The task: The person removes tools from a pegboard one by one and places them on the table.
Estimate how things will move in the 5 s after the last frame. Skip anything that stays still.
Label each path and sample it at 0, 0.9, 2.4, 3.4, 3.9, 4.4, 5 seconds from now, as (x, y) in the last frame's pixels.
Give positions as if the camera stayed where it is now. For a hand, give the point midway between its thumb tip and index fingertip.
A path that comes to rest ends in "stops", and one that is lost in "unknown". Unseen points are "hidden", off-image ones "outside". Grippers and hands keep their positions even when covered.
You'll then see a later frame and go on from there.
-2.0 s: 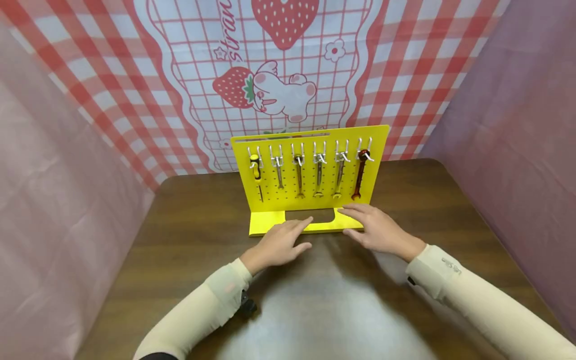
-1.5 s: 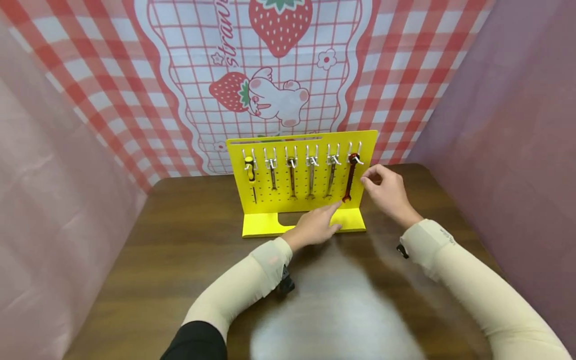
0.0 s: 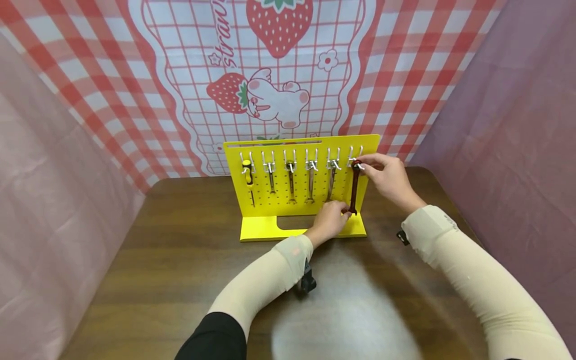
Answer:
red combination wrench: (355, 188) (361, 198) (366, 245) (366, 266) (366, 269) (367, 272) (366, 274)
left hand: (356, 212) (364, 225) (371, 281) (374, 300) stops
right hand: (362, 163) (367, 166) (366, 207) (366, 230) (364, 235) (367, 238) (367, 242)

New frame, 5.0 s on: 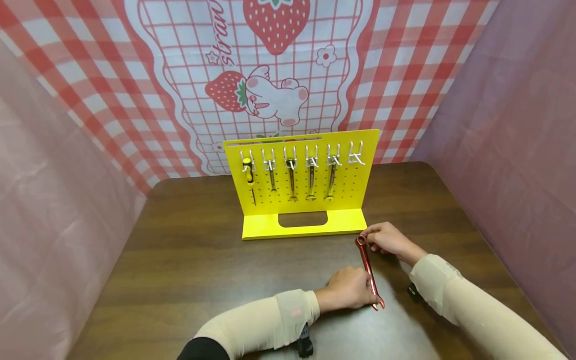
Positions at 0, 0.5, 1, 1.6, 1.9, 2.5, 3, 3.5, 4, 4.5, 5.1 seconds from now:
silver combination wrench: (332, 179) (332, 179) (332, 179) (332, 179) (333, 181) (336, 186) (336, 192) (340, 197) (343, 199) (349, 220) (352, 257)
left hand: (378, 298) (377, 298) (366, 247) (335, 200) (337, 199) (338, 207) (340, 215) (345, 222) (347, 226) (354, 250) (358, 289)
right hand: (369, 238) (368, 238) (366, 202) (340, 167) (339, 164) (340, 165) (341, 166) (342, 168) (345, 169) (350, 190) (351, 226)

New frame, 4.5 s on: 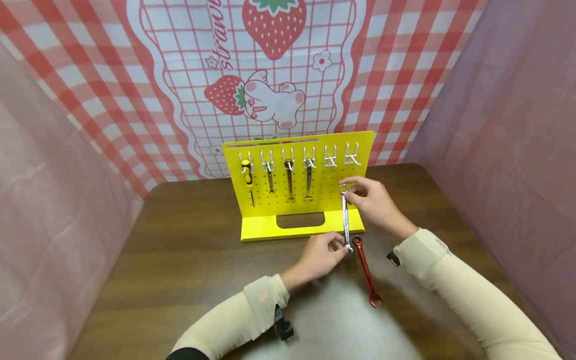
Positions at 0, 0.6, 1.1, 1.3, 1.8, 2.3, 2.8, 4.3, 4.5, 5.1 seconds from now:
silver combination wrench: (346, 219) (349, 255) (350, 267) (349, 267) (351, 270) (351, 272) stops
left hand: (351, 248) (355, 286) (356, 296) (357, 297) (357, 299) (357, 301) (357, 301) (311, 199) stops
right hand: (347, 189) (348, 225) (349, 236) (348, 237) (352, 238) (350, 242) (348, 244) (317, 171) (315, 169) (315, 166)

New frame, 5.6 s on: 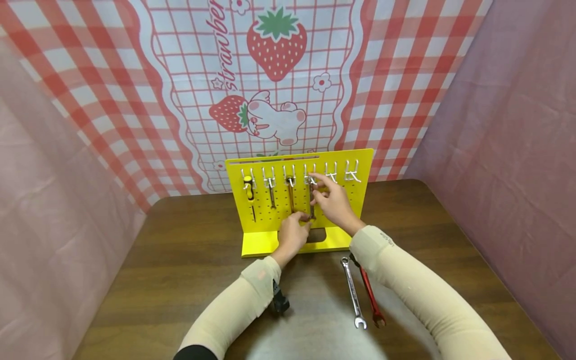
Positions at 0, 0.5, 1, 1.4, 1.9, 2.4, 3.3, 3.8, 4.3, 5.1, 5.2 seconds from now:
silver combination wrench: (312, 199) (313, 200) (314, 202) (315, 204) (316, 208) (319, 215) (328, 248) (334, 269) (335, 276) (336, 284) (337, 285)
left hand: (316, 219) (317, 218) (319, 220) (320, 223) (321, 226) (327, 232) (336, 271) (342, 291) (341, 300) (340, 313) (340, 314)
right hand: (316, 181) (317, 181) (317, 182) (318, 183) (318, 184) (321, 188) (329, 220) (336, 239) (337, 246) (337, 254) (338, 254)

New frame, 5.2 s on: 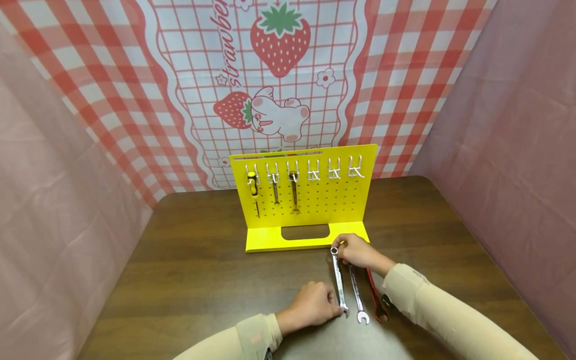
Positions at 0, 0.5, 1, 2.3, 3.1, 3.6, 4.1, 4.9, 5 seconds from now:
left hand: (343, 309) (344, 316) (344, 316) (302, 215) (304, 213) (305, 213) stops
right hand: (341, 251) (343, 256) (342, 258) (301, 181) stops

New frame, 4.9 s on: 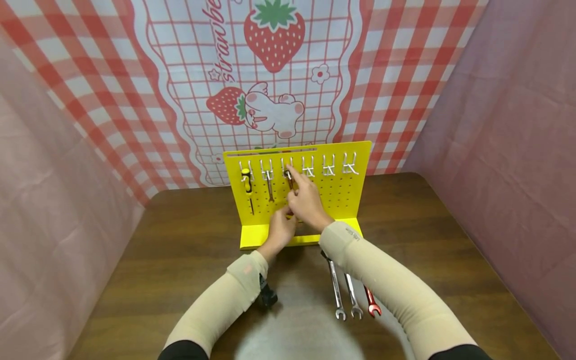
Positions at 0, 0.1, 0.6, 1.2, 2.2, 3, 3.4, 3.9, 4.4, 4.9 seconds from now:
bronze ratchet wrench: (291, 192) (291, 191) (290, 192) (290, 192) (290, 193) (289, 195) (289, 197) (291, 198) (291, 202) (294, 210)
left hand: (303, 213) (303, 213) (303, 209) (301, 213) (301, 219) (299, 218) (297, 219) (300, 220) (300, 225) (304, 232)

